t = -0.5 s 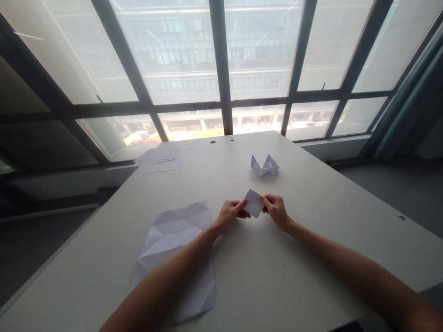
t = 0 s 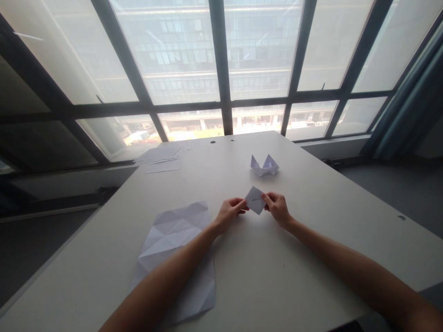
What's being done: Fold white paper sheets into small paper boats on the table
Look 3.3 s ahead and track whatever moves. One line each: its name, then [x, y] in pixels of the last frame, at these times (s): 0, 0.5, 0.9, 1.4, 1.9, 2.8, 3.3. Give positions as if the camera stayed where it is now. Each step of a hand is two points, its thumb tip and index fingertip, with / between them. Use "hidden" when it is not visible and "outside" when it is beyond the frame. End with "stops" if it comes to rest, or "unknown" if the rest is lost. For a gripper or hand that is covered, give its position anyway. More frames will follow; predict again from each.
white folded paper becoming a boat: [255, 200] [257, 199] [252, 210] [251, 216] [250, 214] [251, 201] [251, 195]
left hand: [246, 200]/[248, 203] [248, 202]/[251, 209] [249, 204]/[251, 204] [251, 205]/[253, 208] [249, 203]/[252, 205] [236, 194]/[238, 194] [231, 192]/[230, 195]
right hand: [263, 194]/[263, 203] [252, 206]/[252, 209] [252, 215]/[255, 220] [253, 205]/[254, 212] [255, 202]/[256, 212] [266, 192]/[262, 193] [272, 188]/[269, 190]

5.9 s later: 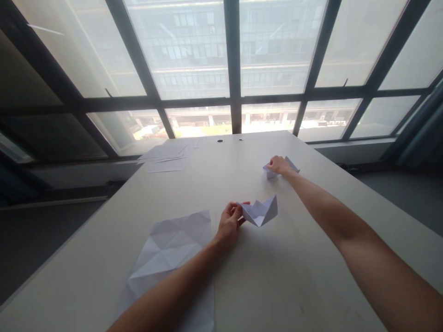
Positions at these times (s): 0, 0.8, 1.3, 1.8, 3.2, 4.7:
small white paper boat: [271, 172] [269, 171] [281, 178] stops
left hand: [240, 205]/[241, 210] [240, 205]/[241, 210] [241, 205]/[241, 210] [241, 206]/[241, 210] [236, 203]/[235, 205] [251, 213]/[253, 202]
right hand: [268, 167]/[270, 166] [271, 167]/[268, 163] [291, 157]/[287, 157] [299, 181]/[293, 179] [272, 216]/[271, 211] [263, 219]/[265, 214]

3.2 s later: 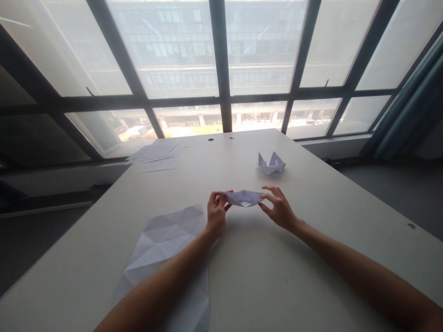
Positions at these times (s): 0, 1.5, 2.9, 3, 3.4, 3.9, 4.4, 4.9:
white folded paper becoming a boat: [244, 198] [242, 203] [241, 202] [240, 201] [250, 193] [257, 196] stops
left hand: [226, 194]/[226, 197] [240, 202]/[242, 193] [240, 202]/[242, 193] [240, 202]/[242, 193] [247, 206]/[249, 193] [249, 208]/[253, 200] [249, 208]/[252, 200] [251, 210]/[254, 204]
right hand: [260, 204]/[259, 200] [251, 207]/[254, 203] [244, 221]/[244, 220] [244, 220]/[244, 222] [248, 210]/[244, 210] [249, 209]/[246, 208] [255, 201]/[254, 198] [256, 201]/[256, 200]

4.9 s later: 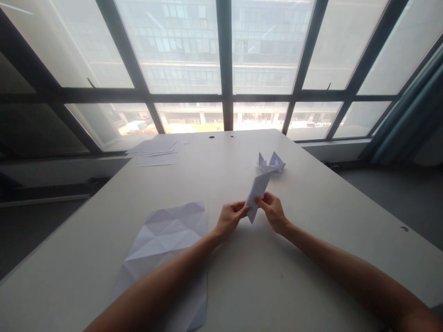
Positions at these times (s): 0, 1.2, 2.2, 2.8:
white folded paper becoming a boat: [257, 194] [258, 205] [256, 222] [254, 221]
left hand: [250, 206]/[254, 202] [253, 207]/[255, 210] [257, 213]/[253, 222] [256, 210]/[251, 224]
right hand: [255, 198]/[256, 198] [253, 205]/[252, 203] [269, 187]/[267, 189] [253, 204]/[253, 206]

